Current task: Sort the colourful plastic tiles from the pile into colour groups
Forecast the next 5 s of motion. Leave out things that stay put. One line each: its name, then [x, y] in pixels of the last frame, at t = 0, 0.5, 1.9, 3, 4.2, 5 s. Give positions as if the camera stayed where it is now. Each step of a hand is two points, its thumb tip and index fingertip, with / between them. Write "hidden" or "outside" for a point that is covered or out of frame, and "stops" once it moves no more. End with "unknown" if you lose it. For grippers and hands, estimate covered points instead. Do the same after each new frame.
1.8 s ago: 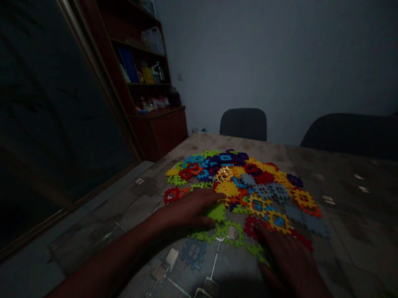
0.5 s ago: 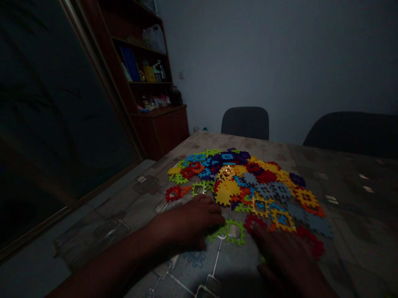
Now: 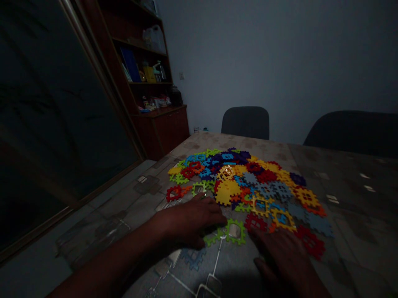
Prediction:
solid green square tile: hidden hidden [210, 209] [220, 217] stops
green four-pane square tile: hidden hidden [193, 230] [194, 233] [194, 233] [198, 223]
left hand: [202, 249]/[226, 228] [213, 227]/[232, 215] [218, 211]/[227, 197] [214, 231]/[226, 206] [231, 267]/[243, 230] [221, 203]/[227, 192]
right hand: [264, 253]/[252, 232] [266, 248]/[256, 231] [274, 241]/[266, 222] [292, 255]/[280, 223] [292, 266]/[270, 223] [292, 272]/[264, 220]

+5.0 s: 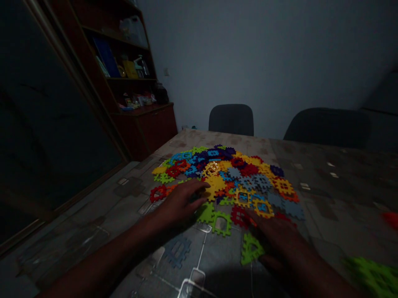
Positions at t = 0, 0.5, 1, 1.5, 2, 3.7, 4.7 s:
green triangular tile: [251, 248] [251, 248] [251, 248] [251, 248] [257, 250] [260, 255] [260, 255]
green four-pane square tile: [182, 221] [185, 215] [182, 204] stops
left hand: [205, 198]/[211, 188] [173, 223]/[192, 204] [176, 225]/[195, 204] [171, 220]/[193, 198] [193, 210]/[201, 197] [174, 197]/[187, 178] [196, 216]/[199, 208]
right hand: [270, 256]/[246, 211] [268, 252]/[244, 216] [273, 250]/[249, 211] [274, 248]/[247, 213] [278, 247]/[248, 218] [276, 248]/[249, 219] [279, 250]/[249, 216]

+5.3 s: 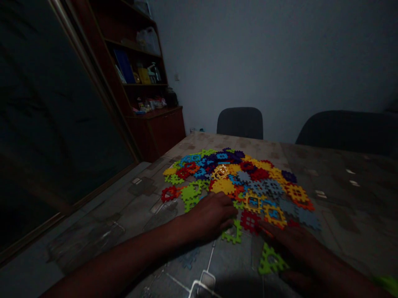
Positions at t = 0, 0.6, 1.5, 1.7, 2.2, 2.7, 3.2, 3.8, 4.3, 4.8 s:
small green triangular tile: [238, 204] [250, 215] [274, 237] [279, 247] [272, 242] [275, 240] [272, 246] [269, 253] stops
left hand: [235, 226]/[233, 220] [236, 205]/[234, 205] [274, 246]/[264, 241] [280, 253]/[271, 248] [257, 243]/[265, 246] [249, 248]/[256, 253] [235, 214]/[241, 218] [230, 218]/[236, 215] [228, 217]/[235, 214] [231, 238]/[238, 215]
right hand: [291, 266]/[264, 228] [285, 249]/[265, 221] [292, 226]/[276, 200] [291, 227]/[275, 202] [281, 239]/[271, 219] [285, 242]/[270, 212] [285, 254]/[248, 222] [292, 272]/[256, 223] [287, 258]/[256, 216] [297, 269]/[261, 224]

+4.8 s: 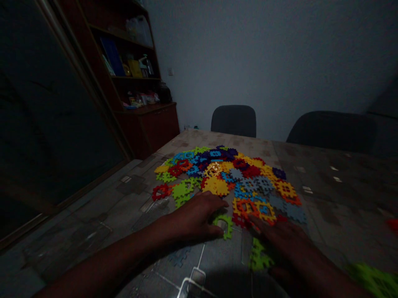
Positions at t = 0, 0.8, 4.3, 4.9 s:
green square tile with arched opening: [223, 226] [227, 226] outside outside
green triangular tile: [260, 259] [257, 257] outside outside
small green triangular tile: [258, 246] [254, 244] outside outside
left hand: [221, 234]/[229, 211] [216, 241]/[233, 212] outside outside
right hand: [283, 261]/[251, 220] [271, 256]/[241, 218] outside unknown

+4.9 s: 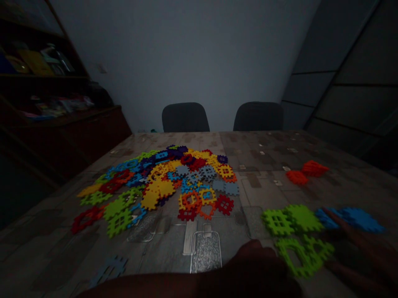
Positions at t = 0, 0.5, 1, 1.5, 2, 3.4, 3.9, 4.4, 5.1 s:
solid green square tile: [116, 209] [116, 209] [116, 209] [116, 209] [116, 209] [116, 209] hidden hidden [118, 229]
green four-pane square tile: [120, 222] [120, 222] [120, 222] [120, 222] [120, 222] [120, 222] [120, 222] [118, 241] [107, 247]
green square frame tile: hidden hidden hidden hidden hidden hidden [105, 205] [119, 217] [142, 237]
left hand: [285, 297]/[276, 292] [284, 296]/[278, 286] [274, 289]/[262, 280] [282, 220]/[275, 220] [280, 220]/[277, 218] [166, 209]/[172, 211] [117, 212]/[124, 191] [138, 213]/[145, 199] [118, 216]/[132, 199]

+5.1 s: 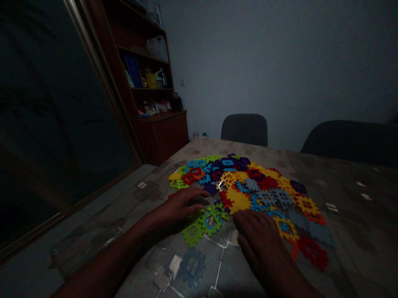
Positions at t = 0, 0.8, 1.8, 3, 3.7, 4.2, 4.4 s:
solid green square tile: [204, 222] [219, 235] [223, 239] [223, 239] [231, 257] [225, 246] [219, 250]
green four-pane square tile: [193, 233] [218, 247] [221, 250] [221, 250] [236, 260] [229, 241] [217, 237]
green square frame tile: [212, 222] [212, 222] [212, 222] [212, 222] [212, 222] [212, 222] [244, 255]
left hand: [202, 209]/[210, 197] [207, 242]/[224, 217] [217, 225]/[227, 218] [219, 232]/[223, 231] [229, 259]/[233, 256] [228, 257]/[238, 225] [216, 255]/[227, 225]
right hand: [242, 234]/[231, 216] [254, 265]/[236, 239] [261, 259]/[247, 238] [253, 229]/[235, 210] [261, 229]/[254, 206] [291, 279]/[279, 248] [257, 290]/[245, 275]

